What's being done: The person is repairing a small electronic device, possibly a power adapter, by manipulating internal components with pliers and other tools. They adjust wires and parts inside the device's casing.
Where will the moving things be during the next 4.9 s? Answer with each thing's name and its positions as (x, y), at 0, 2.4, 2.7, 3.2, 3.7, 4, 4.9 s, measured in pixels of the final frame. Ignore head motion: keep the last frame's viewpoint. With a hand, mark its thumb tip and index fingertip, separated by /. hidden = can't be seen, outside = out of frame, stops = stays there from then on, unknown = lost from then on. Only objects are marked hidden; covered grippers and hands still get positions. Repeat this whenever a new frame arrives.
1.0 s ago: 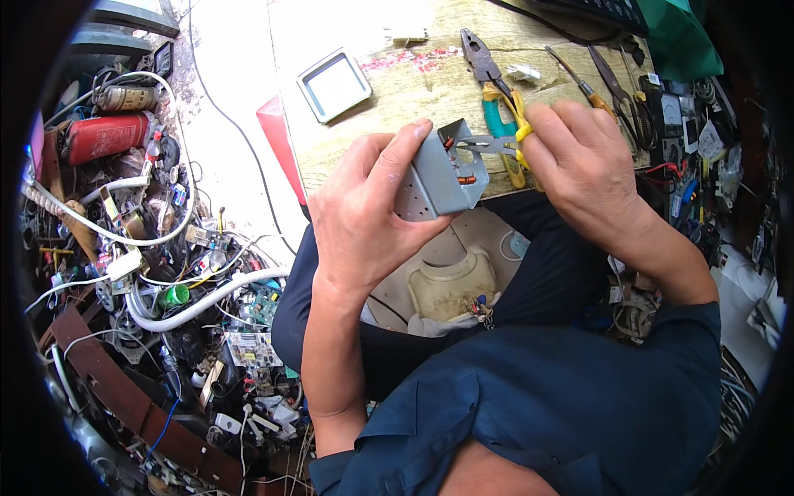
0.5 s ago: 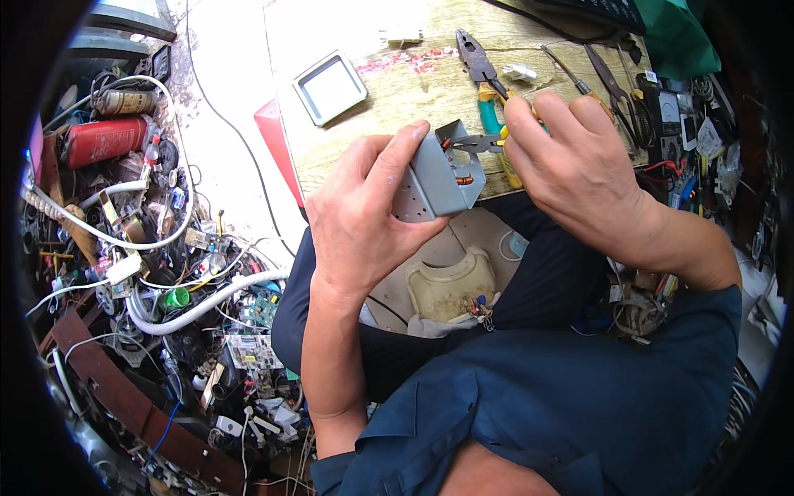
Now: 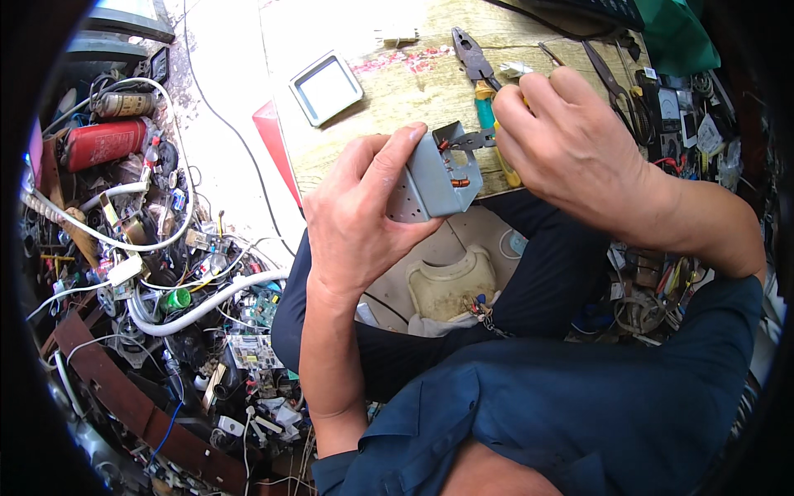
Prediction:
gray metal magnetron casing: (432, 174) (411, 210) (416, 213) (417, 204) (415, 193) (412, 191) (378, 166)
small yellow needle-nose pliers: (493, 139) (590, 199) stops
left hand: (430, 204)/(416, 122) (334, 177)/(420, 139) (347, 181)/(432, 144) (322, 177)/(437, 132) (326, 166)/(423, 127) (327, 167)/(420, 130) (418, 203)/(339, 127)
right hand: (526, 142)/(533, 128) (389, 164)/(410, 158) (403, 167)/(434, 159) (433, 94)/(404, 91) (429, 107)/(401, 120) (421, 108)/(397, 123) (427, 38)/(417, 12)

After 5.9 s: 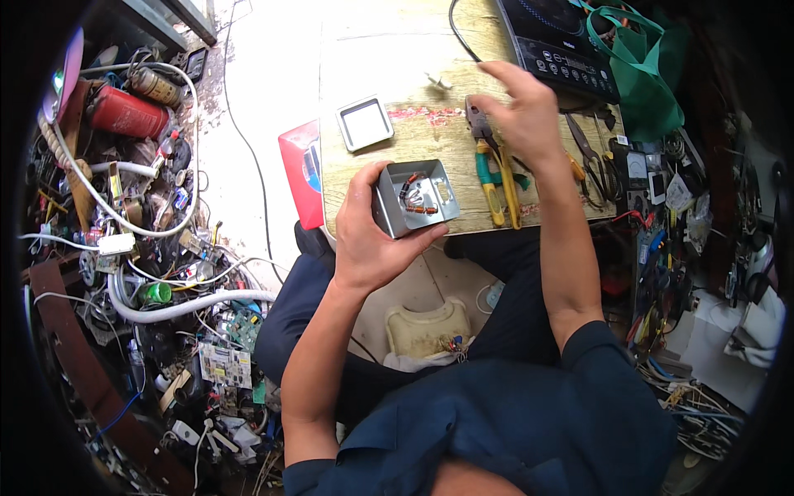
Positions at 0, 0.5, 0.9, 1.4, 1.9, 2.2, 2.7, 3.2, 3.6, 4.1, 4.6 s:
dirty off-white terminal with metal flange: (438, 83) (408, 55) stops
white plastic terminal connector: (509, 134) (509, 134) (499, 148) (473, 167) (452, 182) (444, 192) (438, 193) (436, 194) (436, 194) (434, 198) (426, 194)
left hand: (441, 226)/(385, 162) (444, 234)/(393, 167) (442, 232)/(391, 164) (451, 230)/(405, 165) (442, 224)/(407, 166) (439, 226)/(411, 168) (437, 226)/(407, 166) (436, 225)/(403, 163) unknown
right hand: (473, 94)/(481, 64) (516, 140)/(517, 113) (498, 156)/(501, 143) (476, 178)/(468, 143) (462, 191)/(451, 166) (450, 206)/(443, 178) (449, 204)/(437, 179) (454, 201)/(436, 181) (454, 196)/(436, 176) (443, 205)/(434, 185) (457, 191)/(437, 166)

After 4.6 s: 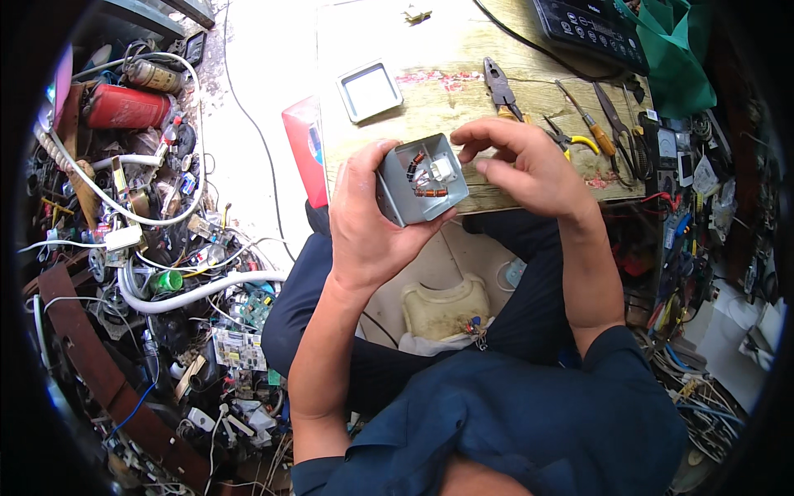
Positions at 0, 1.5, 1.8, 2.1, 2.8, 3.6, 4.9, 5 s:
left hand: (443, 210)/(388, 137) (427, 217)/(372, 139) (438, 220)/(378, 145) (434, 218)/(375, 141) (440, 210)/(389, 141) stops
right hand: (478, 165)/(454, 136) (452, 186)/(432, 152) (453, 183)/(431, 152) (453, 182)/(433, 153) (458, 177)/(438, 151) stops

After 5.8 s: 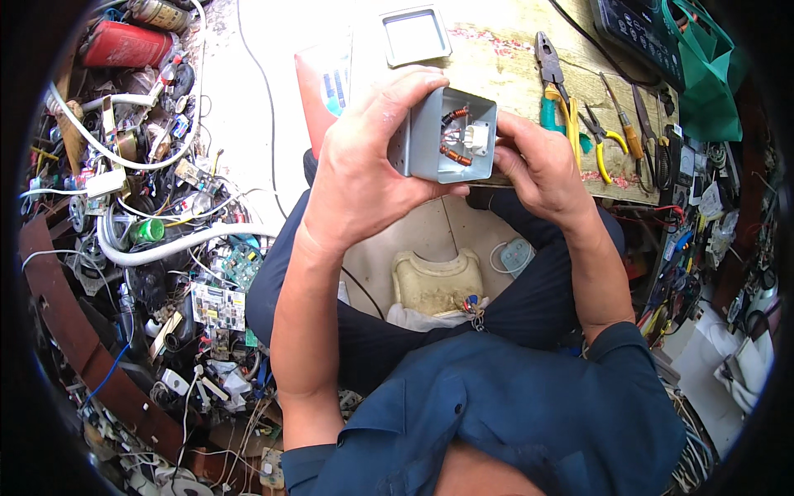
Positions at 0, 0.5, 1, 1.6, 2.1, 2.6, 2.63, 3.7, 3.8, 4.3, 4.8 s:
gray metal magnetron casing: (444, 134) (461, 118) (450, 114) (450, 113) (447, 114) (444, 112) (444, 112) (450, 116) (447, 113) (450, 128) (454, 127)
left hand: (458, 181)/(444, 73) (441, 165)/(449, 92) (463, 166)/(463, 144) (449, 167)/(457, 141) (445, 170)/(462, 141) (444, 173)/(458, 146) (444, 173)/(458, 146) (449, 173)/(463, 143) (444, 173)/(461, 144) (442, 172)/(455, 147) (446, 176)/(453, 148)
right hand: (492, 149)/(482, 115) (491, 152)/(489, 123) (483, 158)/(484, 129) (478, 165)/(484, 141) (476, 169)/(479, 144) (483, 127)/(468, 117) (480, 127)/(467, 117) (475, 127)/(457, 110) (466, 132)/(456, 114) (613, 158)/(623, 145) (551, 157)/(569, 138)

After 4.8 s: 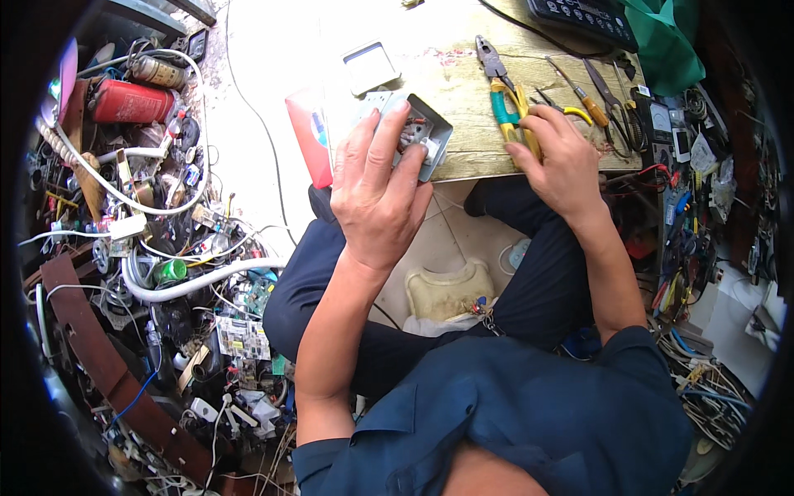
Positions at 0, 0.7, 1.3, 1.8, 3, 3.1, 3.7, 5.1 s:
large green and yellow combination pliers: (502, 87) (546, 87) (529, 178) (517, 160) (509, 123) stops
right hand: (514, 143)/(527, 123) (553, 102)/(547, 109) (548, 218)/(574, 211) (543, 199)/(575, 187) (544, 155)/(563, 130) (544, 154)/(565, 132) (544, 152)/(558, 134) (527, 156)/(556, 135)

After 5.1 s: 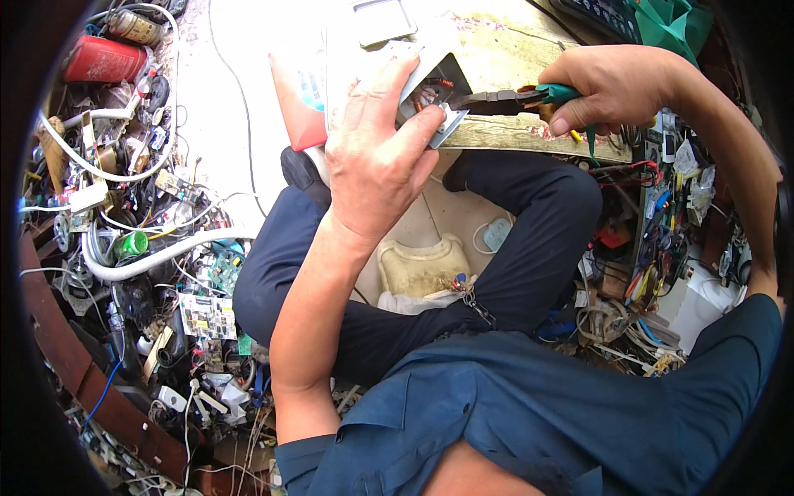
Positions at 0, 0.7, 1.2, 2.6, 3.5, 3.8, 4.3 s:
large green and yellow combination pliers: (533, 97) (547, 158) (524, 152) (509, 159) (510, 155) (509, 154) (534, 166)
left hand: (421, 142)/(435, 116) (425, 137)/(438, 113) (425, 135)/(442, 106) stops
right hand: (545, 133)/(568, 117) (559, 198)/(581, 190) (532, 194)/(562, 192) (510, 207)/(544, 203) (514, 209)/(545, 189) (517, 202)/(550, 190) (542, 207)/(564, 191)

